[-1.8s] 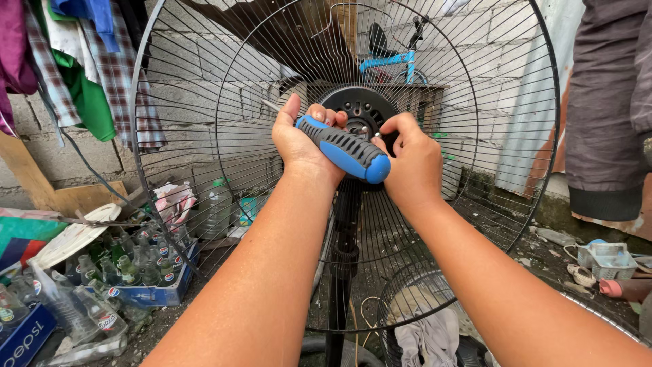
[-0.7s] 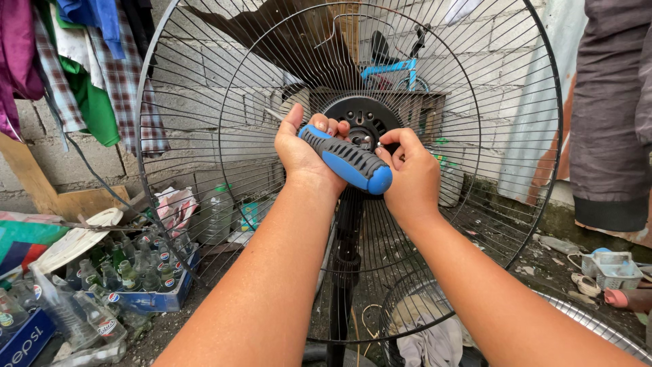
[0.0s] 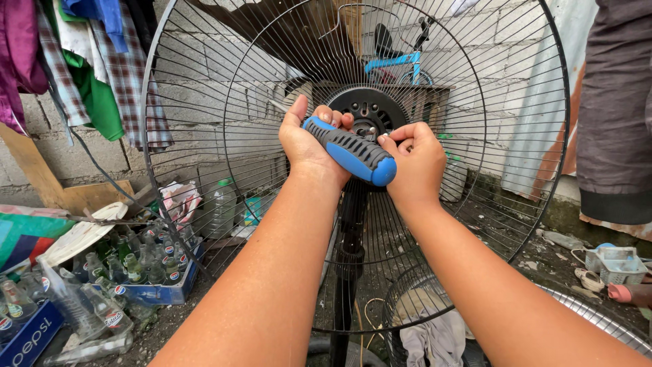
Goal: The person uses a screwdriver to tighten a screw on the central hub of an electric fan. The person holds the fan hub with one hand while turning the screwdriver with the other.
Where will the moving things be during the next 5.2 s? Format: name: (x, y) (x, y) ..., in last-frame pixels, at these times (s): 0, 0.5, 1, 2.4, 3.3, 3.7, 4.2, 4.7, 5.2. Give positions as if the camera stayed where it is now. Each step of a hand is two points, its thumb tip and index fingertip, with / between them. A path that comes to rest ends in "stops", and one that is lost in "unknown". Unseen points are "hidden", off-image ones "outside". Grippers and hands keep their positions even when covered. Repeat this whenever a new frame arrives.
blue and black screwdriver: (341, 147) (341, 147) (341, 146) (343, 135) (343, 121) (344, 122) (345, 128) (346, 133) (349, 141)
left hand: (297, 97)/(315, 122) (296, 96)/(316, 121) (298, 97)/(316, 122) (300, 91)/(316, 115) (300, 87)/(319, 105) (300, 87)/(318, 107) (303, 89)/(319, 112) (300, 92)/(318, 115) (301, 94)/(316, 118)
right hand: (382, 139)/(395, 141) (379, 138)/(392, 138) (381, 143)/(394, 135) (388, 145)/(397, 145) (381, 130)/(390, 134) (381, 129)/(387, 132) (384, 124)/(391, 136) (387, 128)/(398, 141) (384, 140)/(398, 141)

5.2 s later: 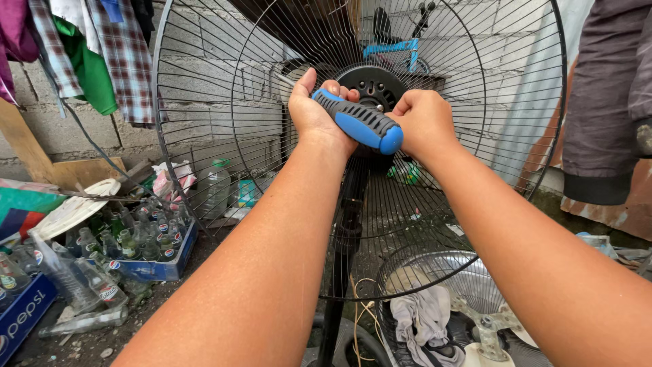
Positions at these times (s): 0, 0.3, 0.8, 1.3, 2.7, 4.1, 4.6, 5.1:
blue and black screwdriver: (351, 118) (349, 123) (350, 137) (349, 137) stops
left hand: (305, 68)/(321, 92) (308, 69)/(324, 97) (320, 83)/(351, 92) (319, 83)/(348, 92) stops
right hand: (385, 120)/(398, 122) (386, 123)/(396, 118) (402, 118)/(403, 112) (389, 118)/(398, 121) stops

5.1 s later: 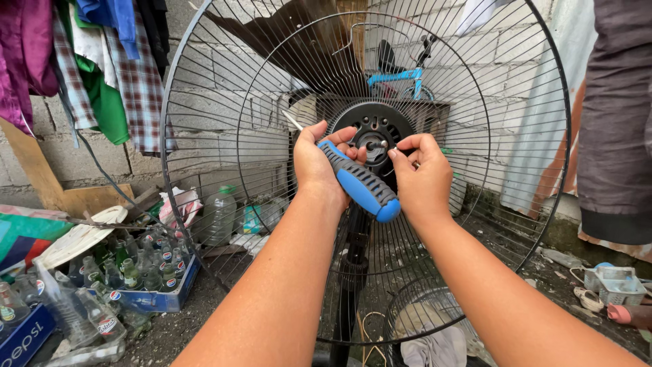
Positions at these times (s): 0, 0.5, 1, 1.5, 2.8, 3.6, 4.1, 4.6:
blue and black screwdriver: (349, 173) (351, 178) (359, 206) (310, 191) (351, 201) (373, 242) (392, 239) (382, 219)
left hand: (321, 123)/(350, 130) (322, 126)/(350, 134) (338, 151)/(358, 153) (314, 140)/(333, 152) (338, 149)/(328, 156) (343, 198)/(350, 199) (352, 223)/(353, 215) (351, 212)/(356, 198)

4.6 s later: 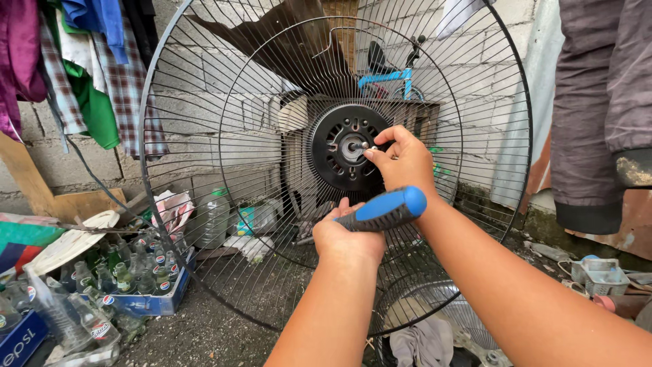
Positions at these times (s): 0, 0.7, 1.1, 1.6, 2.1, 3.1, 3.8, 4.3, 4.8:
blue and black screwdriver: (369, 215) (367, 227) (374, 225) (406, 225) (395, 216) (380, 192) (383, 184) stops
left hand: (339, 209)/(344, 195) (329, 221)/(338, 216) (348, 205)/(353, 195) (357, 183)/(369, 193) (345, 181)/(354, 188) (343, 175)/(346, 180) (341, 176)/(351, 171) stops

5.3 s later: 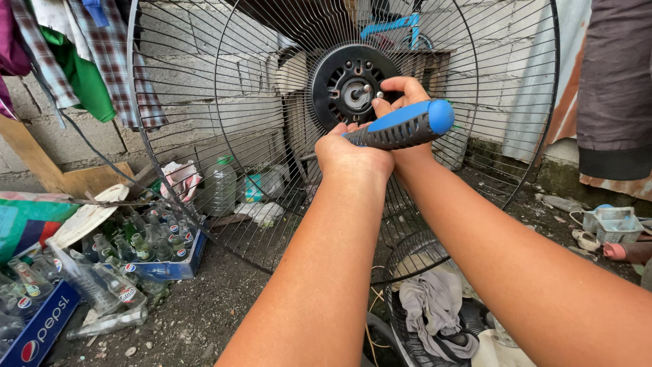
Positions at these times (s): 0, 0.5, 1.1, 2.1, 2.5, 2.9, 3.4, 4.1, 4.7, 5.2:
right hand: (373, 102)/(382, 90) (377, 100)/(387, 96) (372, 104)/(392, 92) (373, 99)/(387, 91) (374, 97)/(389, 95) (373, 100)/(391, 102) (372, 108)/(387, 95) (373, 97)/(389, 104) (377, 105)/(396, 92) (376, 98)/(391, 98)

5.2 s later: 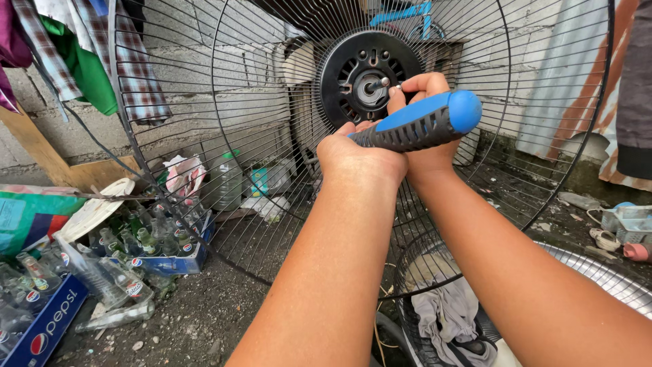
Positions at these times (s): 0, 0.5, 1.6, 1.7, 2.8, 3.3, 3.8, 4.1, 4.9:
blue and black screwdriver: (405, 126) (404, 113) (406, 109) (403, 119) (404, 131) (406, 125) (405, 126) (405, 125) (410, 99)
left hand: (350, 132)/(359, 126) (352, 125)/(371, 108) (348, 123)/(367, 109) (348, 125)/(365, 112) (348, 130)/(352, 135) (348, 129)/(354, 130) (350, 130)/(355, 131) (348, 127)/(357, 126) (348, 124)/(370, 116)

